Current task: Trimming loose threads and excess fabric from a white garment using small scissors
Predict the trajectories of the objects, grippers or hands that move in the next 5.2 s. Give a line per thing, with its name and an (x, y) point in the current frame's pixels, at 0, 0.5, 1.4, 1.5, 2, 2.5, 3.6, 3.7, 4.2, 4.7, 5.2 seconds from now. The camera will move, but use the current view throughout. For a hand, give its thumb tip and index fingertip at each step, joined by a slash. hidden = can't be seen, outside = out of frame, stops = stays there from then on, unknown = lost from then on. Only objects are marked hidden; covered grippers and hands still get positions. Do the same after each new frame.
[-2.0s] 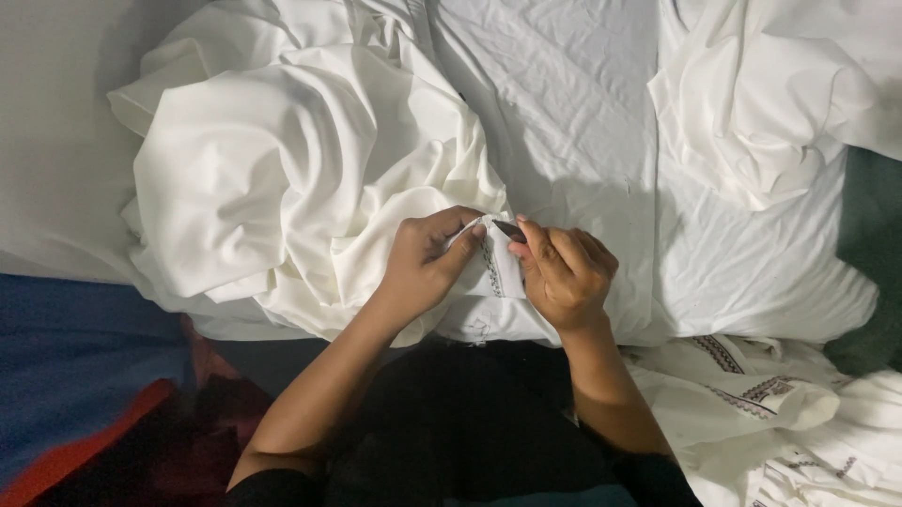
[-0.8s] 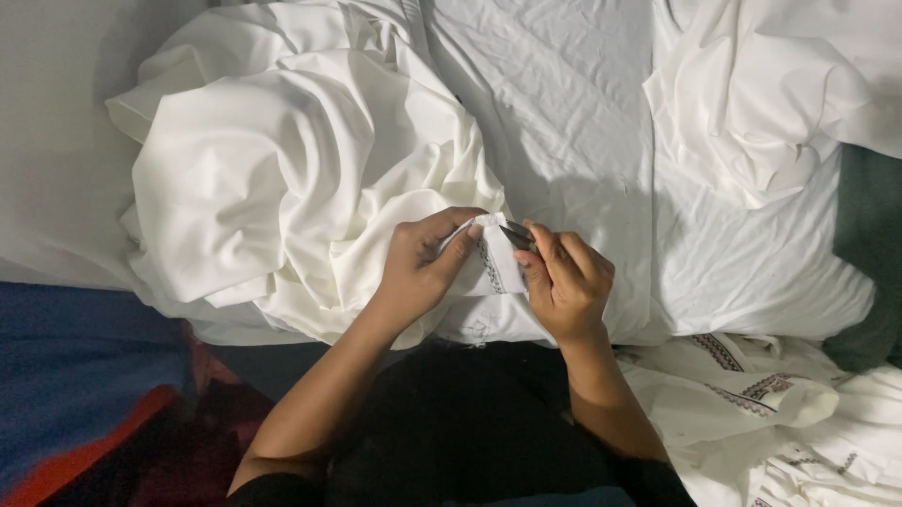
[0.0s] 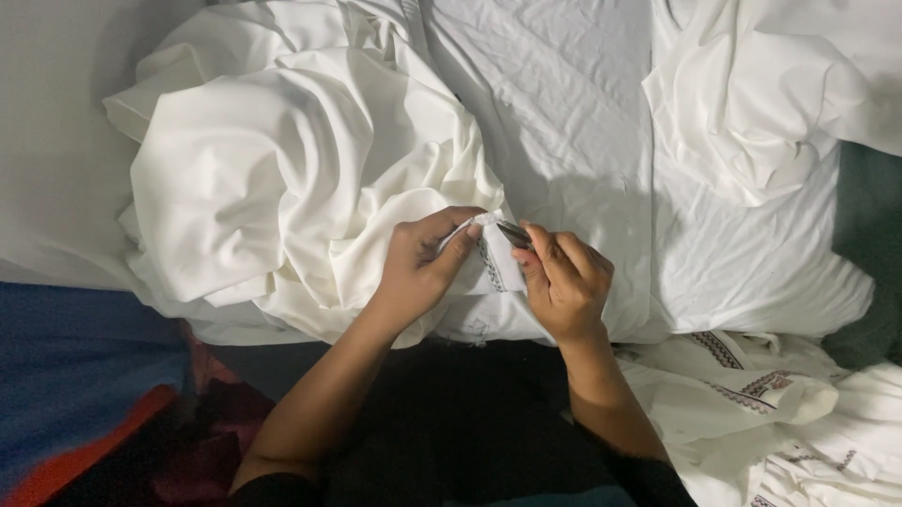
yellow-handled thread snips: (521, 238) (544, 238) (550, 240) (550, 238) (558, 254) (538, 272) (507, 271) (500, 274) (533, 262) (506, 262) (510, 262)
left hand: (478, 227)/(490, 225) (475, 229)/(487, 224) (493, 246)/(492, 254) (496, 248)/(496, 256) (496, 255)/(492, 241) (487, 251)/(489, 238) (484, 247)/(495, 257) (484, 248)/(491, 258) (466, 241)/(474, 244) stops
right hand: (513, 251)/(523, 224) (538, 249)/(543, 226) (515, 244)/(518, 237) (517, 241)/(522, 235) (518, 255)/(525, 249) (501, 244)/(513, 234) (485, 243)/(491, 242) (492, 242)/(491, 245) (514, 262)/(526, 237) (493, 267)/(507, 243) (499, 267)/(510, 247)

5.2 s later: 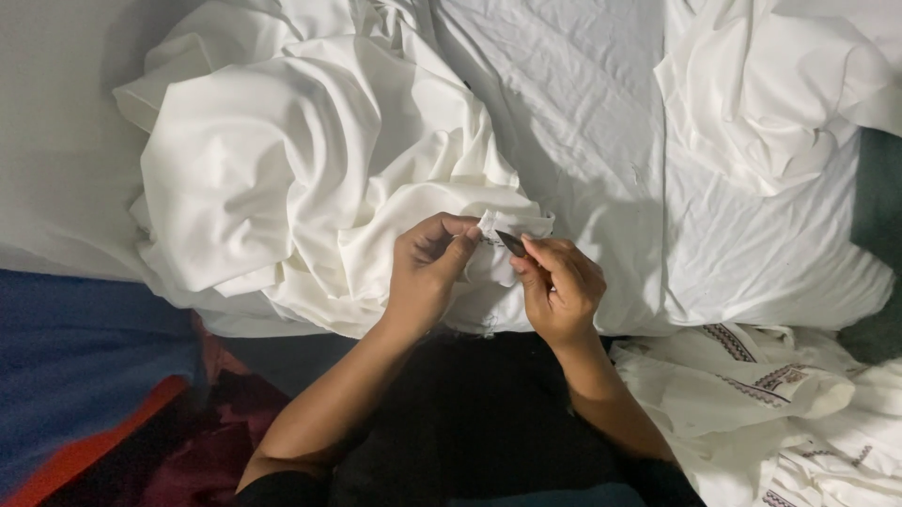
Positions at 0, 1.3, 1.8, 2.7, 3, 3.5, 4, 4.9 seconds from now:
white embroidered garment: (330, 168) (331, 165) (354, 166) (352, 182) (350, 182) (359, 173) (359, 167) (348, 162)
yellow-handled thread snips: (520, 251) (549, 234) (603, 242) (617, 271) (599, 272) (605, 264) (534, 278) (531, 269)
left hand: (477, 232)/(484, 236) (518, 270)/(516, 250) (487, 332)/(489, 335) (494, 256)/(496, 261) (527, 265)/(516, 256) (528, 253)/(523, 256) (523, 241)/(520, 244) (515, 239)/(515, 241)
right hand: (509, 256)/(520, 235) (532, 241)/(533, 241) (554, 231)/(583, 240) (550, 259)/(583, 275) (539, 260)/(569, 277) (553, 251)/(577, 267) (554, 282)/(519, 280) (547, 257)/(513, 273)

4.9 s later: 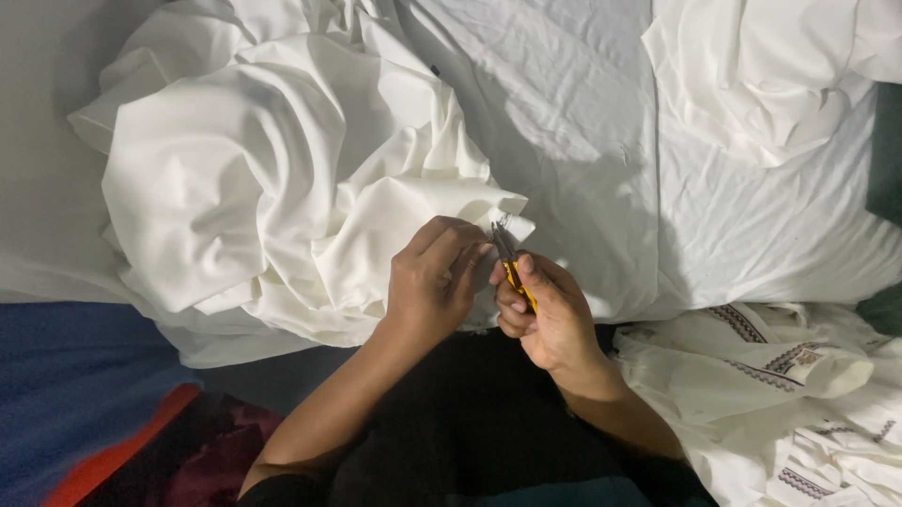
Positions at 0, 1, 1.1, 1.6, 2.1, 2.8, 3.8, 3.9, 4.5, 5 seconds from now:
white embroidered garment: (300, 176) (288, 177) (288, 177) (288, 177) (283, 178) (283, 179) (298, 182) (298, 184) (294, 195) (295, 199)
yellow-handled thread snips: (512, 268) (493, 280) (493, 279) (490, 272) (490, 286) (489, 278) (592, 257) (582, 268) (534, 314) (525, 301)
left hand: (486, 242)/(486, 244) (459, 227)/(459, 232) (459, 230)/(459, 234) (460, 233)/(458, 240) (448, 229)/(450, 237) (456, 237)/(457, 246) (534, 295)/(520, 243) (529, 288)/(514, 252) (502, 311)/(489, 239) (446, 283)/(483, 294)
right hand: (526, 255)/(493, 273) (507, 272)/(480, 289) (505, 268)/(479, 285) (503, 262)/(477, 281) (504, 277)/(476, 295) (501, 268)/(478, 290) (528, 271)/(564, 259) (517, 282)/(555, 272) (509, 316)/(511, 293) (514, 313)/(522, 272)

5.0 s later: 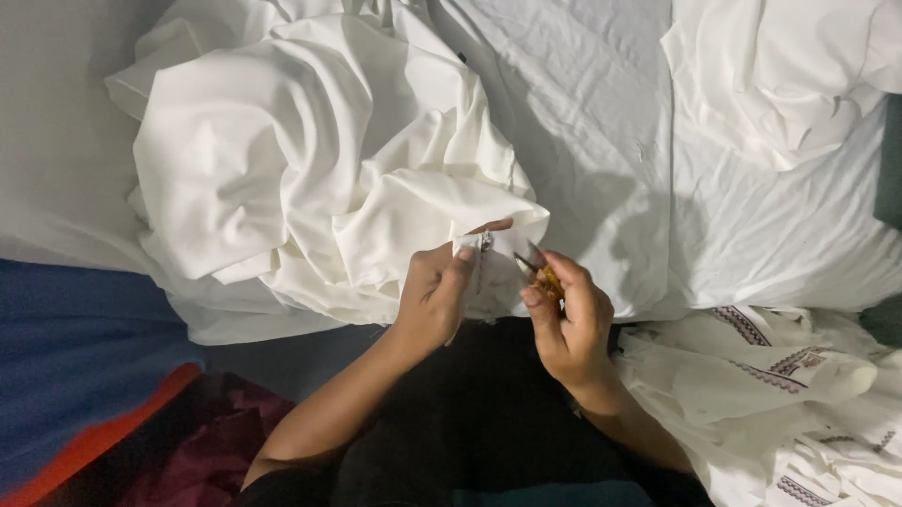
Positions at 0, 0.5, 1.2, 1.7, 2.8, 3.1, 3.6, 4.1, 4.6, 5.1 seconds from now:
white embroidered garment: (327, 162) (324, 160) (322, 160) (328, 164) (352, 166) (356, 167) (355, 167) (366, 125) (354, 143) (370, 168)
yellow-handled thread snips: (543, 277) (514, 268) (518, 264) (553, 249) (811, 233) (822, 232) (698, 171) (564, 11) (608, 171) (594, 204)
left hand: (468, 252)/(501, 269) (478, 249)/(509, 254) (473, 257)/(501, 231) (511, 273)/(529, 260) (341, 158)/(316, 125) (120, 169)/(144, 173) (146, 133)/(106, 116) (258, 5)/outside (272, 189)/(240, 170) (423, 143)/(445, 97)
right hand: (531, 288)/(541, 250) (511, 282)/(523, 243) (516, 276)/(521, 247) (546, 262)/(541, 260) (743, 232)/(761, 236) (765, 226)/(781, 235) (675, 160)/(671, 162) (509, 41)/(544, 40) (548, 154)/(590, 185) (539, 193)/(574, 220)

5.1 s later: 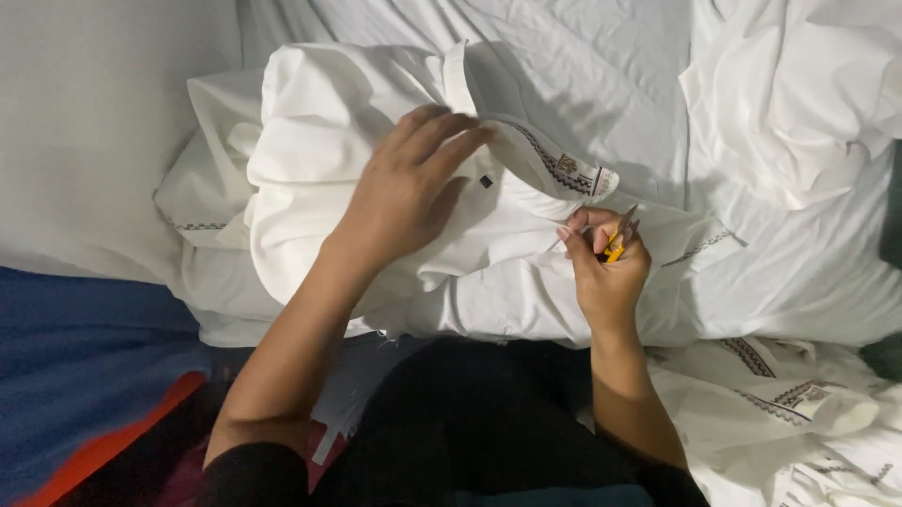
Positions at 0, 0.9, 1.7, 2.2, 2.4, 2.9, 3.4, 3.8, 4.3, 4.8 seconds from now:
yellow-handled thread snips: (617, 241) (575, 238) (644, 244) (644, 173) (702, 176) (706, 190) (632, 215) (539, 244) (571, 241) (522, 217)
left hand: (456, 177)/(484, 137) (491, 154)/(496, 185) (476, 161)/(485, 187) (421, 152)/(430, 183) (403, 133)/(406, 161) (412, 137)/(414, 134) (516, 212)/(519, 213) (499, 213)/(509, 220) (491, 211)/(497, 212) (481, 229)/(496, 215)
right hand: (563, 226)/(597, 255) (538, 209)/(553, 209) (609, 229)/(595, 239) (596, 173)/(615, 180) (632, 175)/(658, 186) (634, 192)/(659, 200) (589, 198)/(595, 197) (528, 223)/(530, 221) (562, 248)/(570, 214) (489, 210)/(497, 203)

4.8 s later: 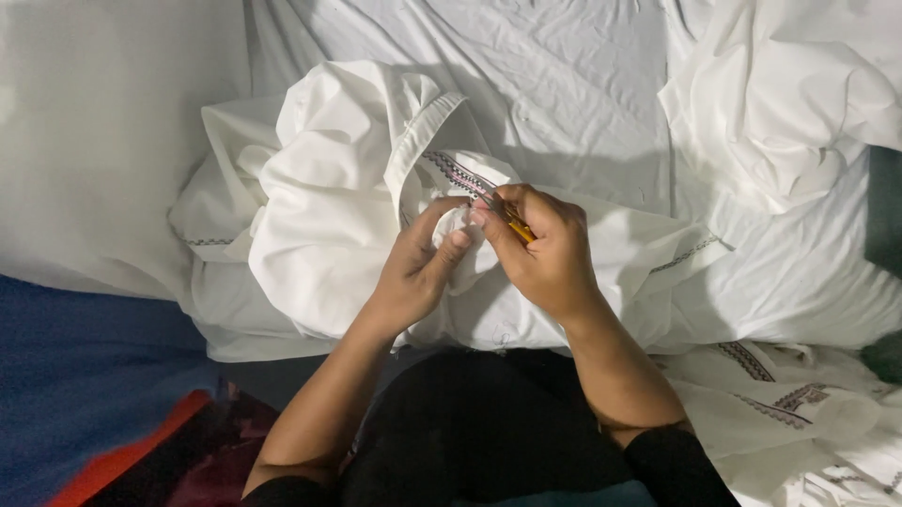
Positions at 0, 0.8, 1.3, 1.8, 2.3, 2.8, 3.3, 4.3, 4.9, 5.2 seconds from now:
yellow-handled thread snips: (509, 217) (504, 249) (498, 243) (498, 245) (510, 261) (506, 264) (506, 264) (553, 232) (536, 226) (550, 231)
left hand: (471, 230)/(486, 217) (460, 226)/(465, 211) (462, 230)/(467, 215) (462, 235)/(468, 217) (456, 231)/(472, 227) (454, 234)/(481, 237) (457, 234)/(481, 239) (447, 225)/(446, 203) (456, 247)/(448, 218) (454, 238)/(468, 225)
right hand: (478, 212)/(485, 205) (501, 263)/(507, 232) (499, 256)/(499, 232) (498, 257)/(498, 234) (512, 272)/(513, 251) (504, 278)/(504, 252) (505, 275)/(502, 254) (550, 248)/(534, 235) (497, 234)/(518, 228) (515, 235)/(530, 229)

